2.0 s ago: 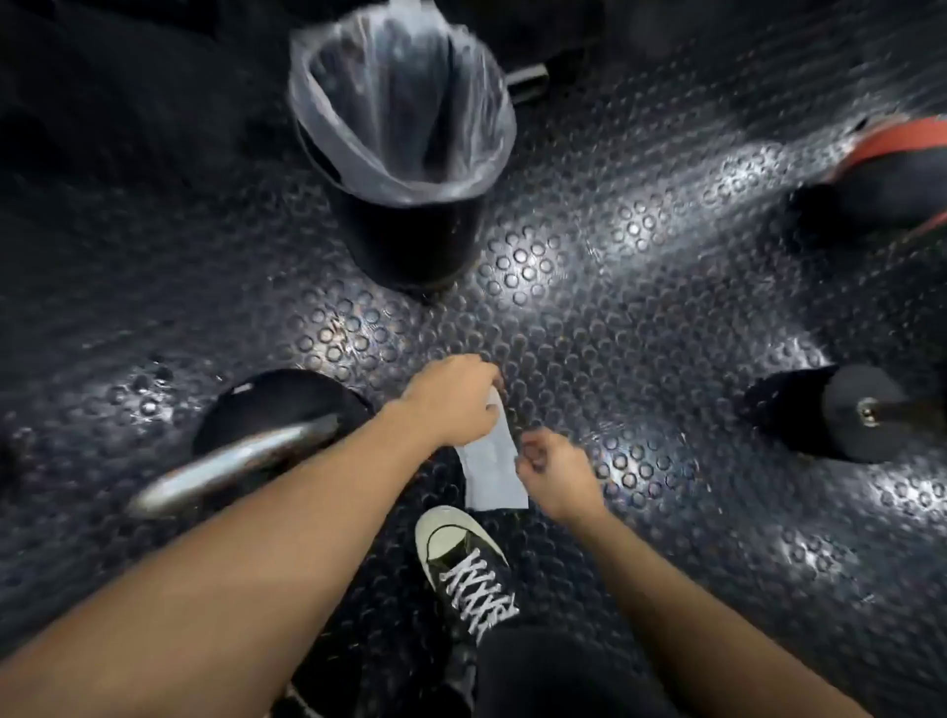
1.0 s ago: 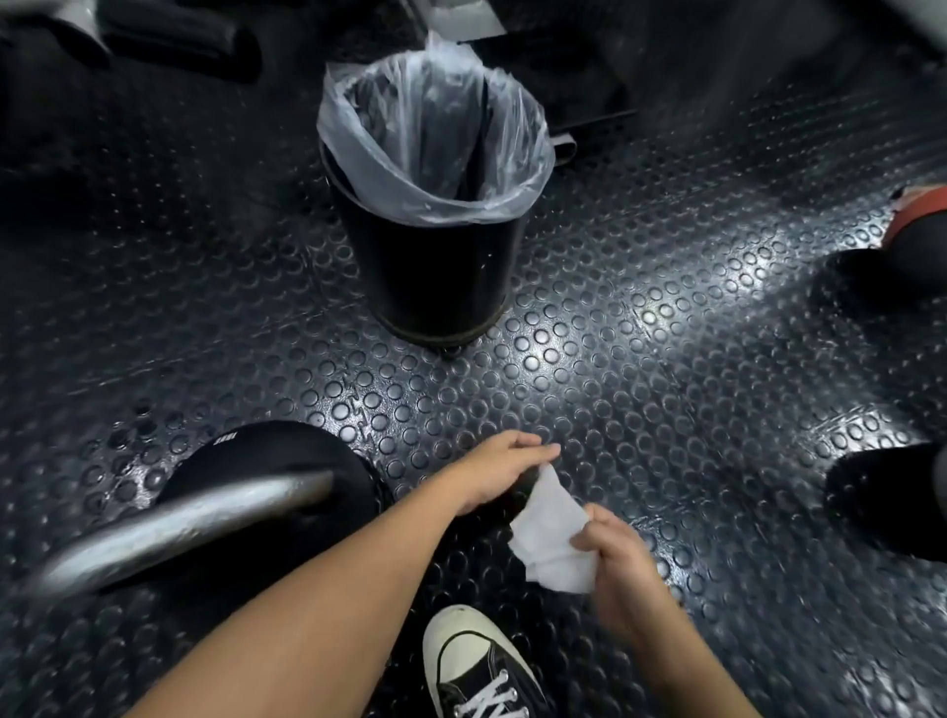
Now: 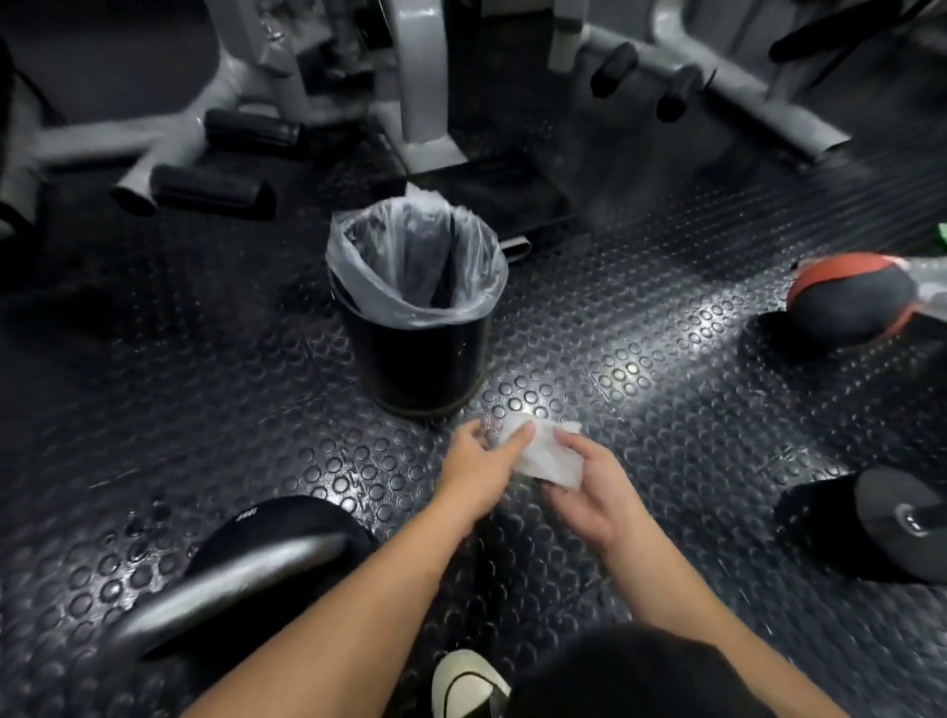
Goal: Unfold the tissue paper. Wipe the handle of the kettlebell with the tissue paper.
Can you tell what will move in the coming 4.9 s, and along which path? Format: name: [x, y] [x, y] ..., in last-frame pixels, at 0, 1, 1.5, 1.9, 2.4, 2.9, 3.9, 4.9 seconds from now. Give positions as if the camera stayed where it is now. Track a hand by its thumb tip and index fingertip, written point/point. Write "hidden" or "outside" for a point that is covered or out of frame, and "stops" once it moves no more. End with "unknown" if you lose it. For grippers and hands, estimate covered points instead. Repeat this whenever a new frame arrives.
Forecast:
white tissue paper: [543, 450] [302, 178] hidden outside [110, 377] [17, 513] [147, 672] [140, 683]
left hand: [537, 427]/[504, 427] [212, 65]/[325, 156] unknown
right hand: [552, 431]/[534, 432] [417, 191]/[392, 151] unknown

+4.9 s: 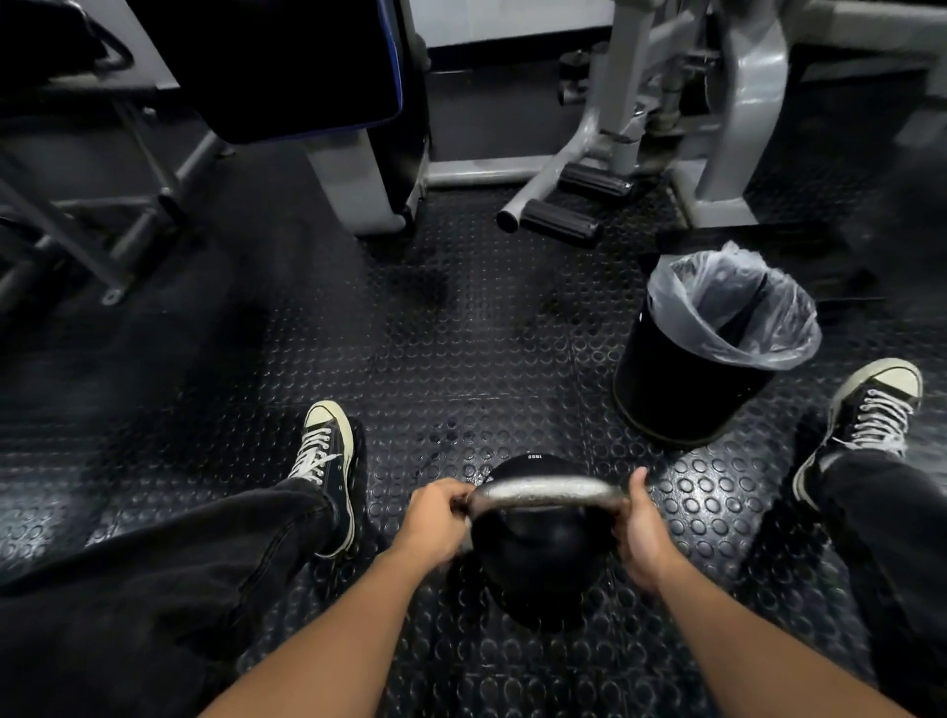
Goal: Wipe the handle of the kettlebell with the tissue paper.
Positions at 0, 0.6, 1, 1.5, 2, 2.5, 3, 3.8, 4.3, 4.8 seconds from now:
white tissue paper: [466, 530] [478, 541] [471, 530] [473, 521] [480, 537] [495, 529] [498, 518] [506, 511] [503, 517] [500, 522]
left hand: [455, 523]/[476, 499] [458, 533]/[473, 504] [468, 534]/[470, 513] [465, 533]/[476, 514] [474, 543]/[490, 547] [494, 538]/[485, 521] [494, 527]/[498, 517] [495, 517]/[506, 525] unknown

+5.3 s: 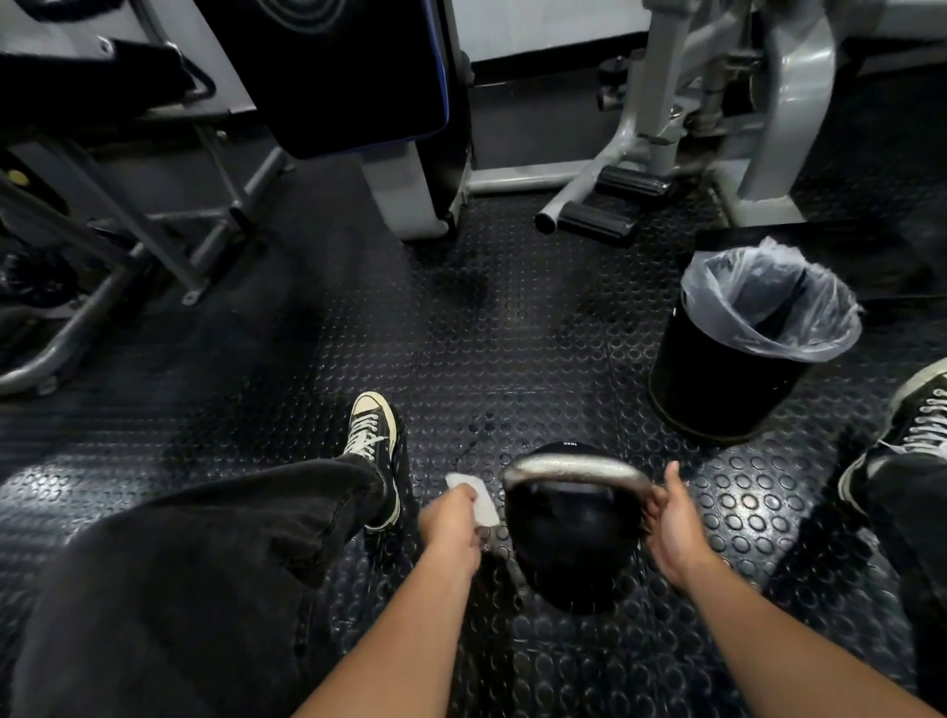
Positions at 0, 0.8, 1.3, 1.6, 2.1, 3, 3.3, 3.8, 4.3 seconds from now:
white tissue paper: [475, 497] [496, 475] [499, 475] [498, 490] [508, 470] [513, 473] [513, 469] [510, 467] [534, 497]
left hand: [477, 499]/[473, 496] [496, 479]/[515, 474] [488, 483]/[517, 473] [495, 499]/[518, 494] [496, 509]/[503, 454] [504, 523]/[497, 457] [512, 519]/[499, 457] [514, 515]/[498, 458] [529, 507]/[532, 491]

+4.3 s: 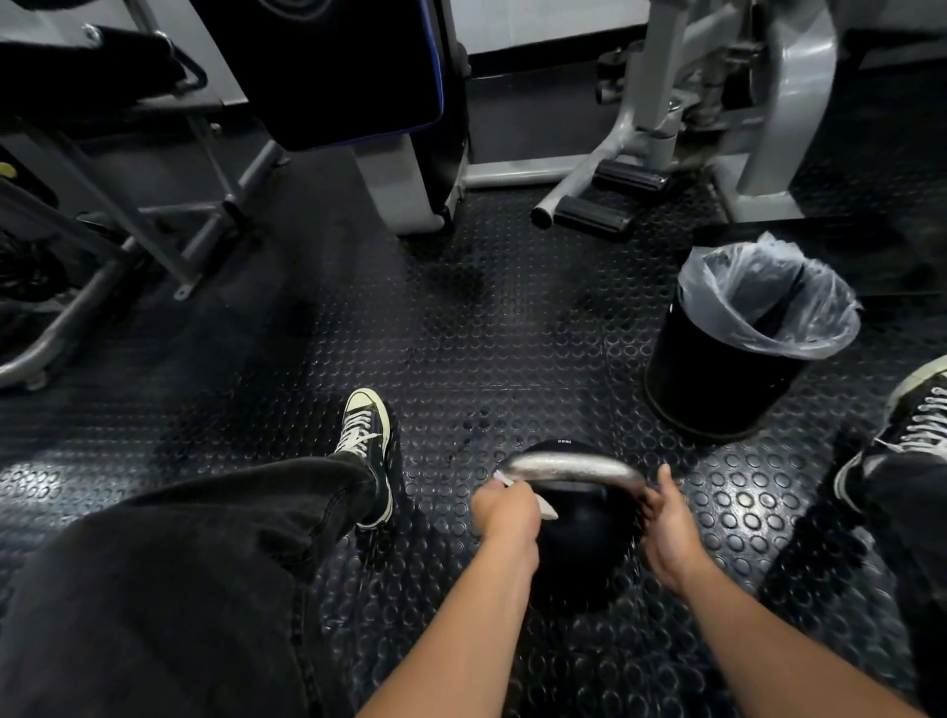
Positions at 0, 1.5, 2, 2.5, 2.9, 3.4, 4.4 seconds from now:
white tissue paper: [527, 496] [524, 492] [523, 494] [526, 500] [524, 495] [525, 500] [514, 453]
left hand: [521, 506]/[525, 490] [514, 504]/[518, 488] [524, 491]/[524, 493] [532, 500]/[523, 493] [533, 513]/[507, 495] [532, 498]/[531, 495] [493, 451]/[524, 454]
right hand: [659, 463]/[612, 480] [660, 469]/[622, 480] [659, 468]/[629, 481] stops

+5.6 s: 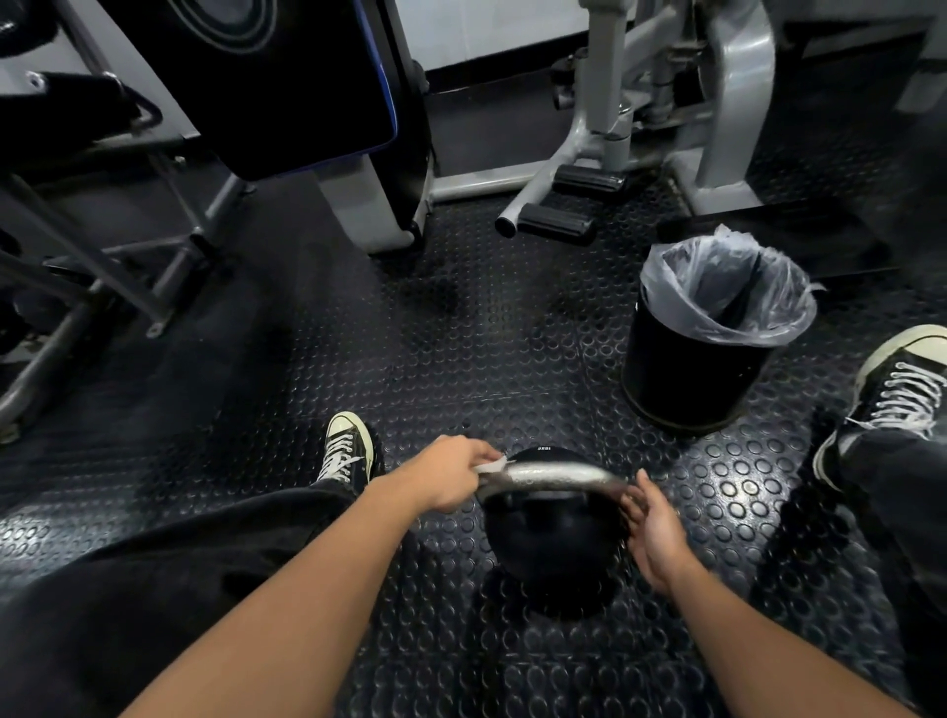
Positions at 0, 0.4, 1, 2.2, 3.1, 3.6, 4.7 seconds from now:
white tissue paper: [491, 466] [493, 472] [499, 470] [506, 471] [496, 475] [495, 480] [515, 499]
left hand: [468, 469]/[500, 452] [462, 476]/[504, 459] [471, 517]/[483, 452] [488, 522]/[488, 454] [494, 528]/[485, 462] [495, 529]/[481, 464] [510, 521]/[523, 501]

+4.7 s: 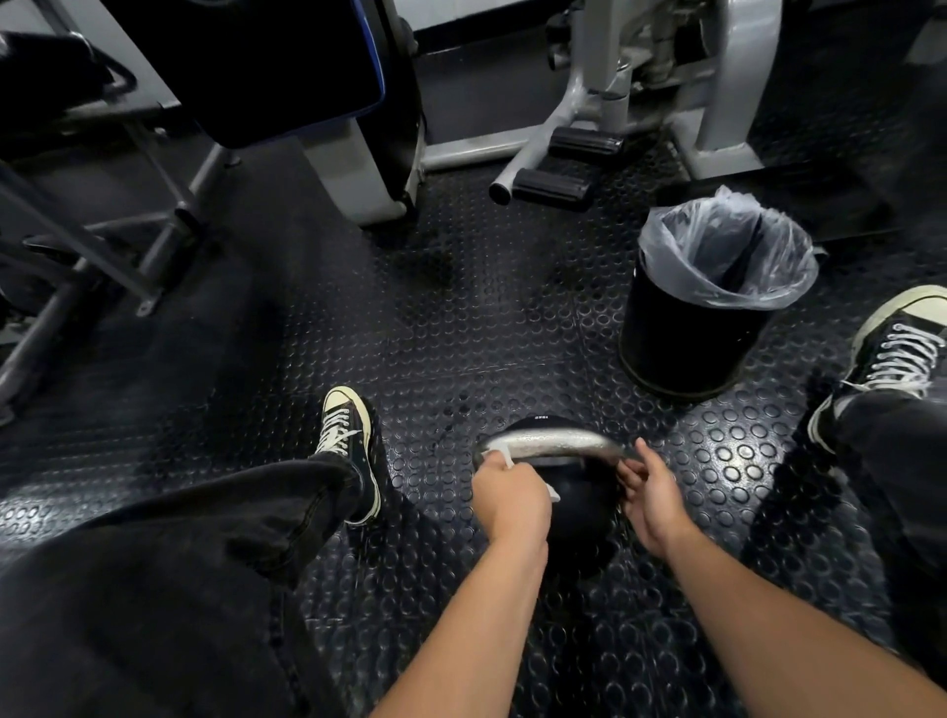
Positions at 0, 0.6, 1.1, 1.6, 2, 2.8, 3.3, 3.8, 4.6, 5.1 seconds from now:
left hand: [508, 486]/[520, 466] [526, 498]/[498, 451] [521, 496]/[499, 447] [510, 490]/[515, 462] [512, 484]/[505, 460] [498, 501]/[503, 477] [504, 475]/[500, 469] [498, 471]/[491, 476] [509, 500]/[506, 473] [508, 497]/[500, 470]

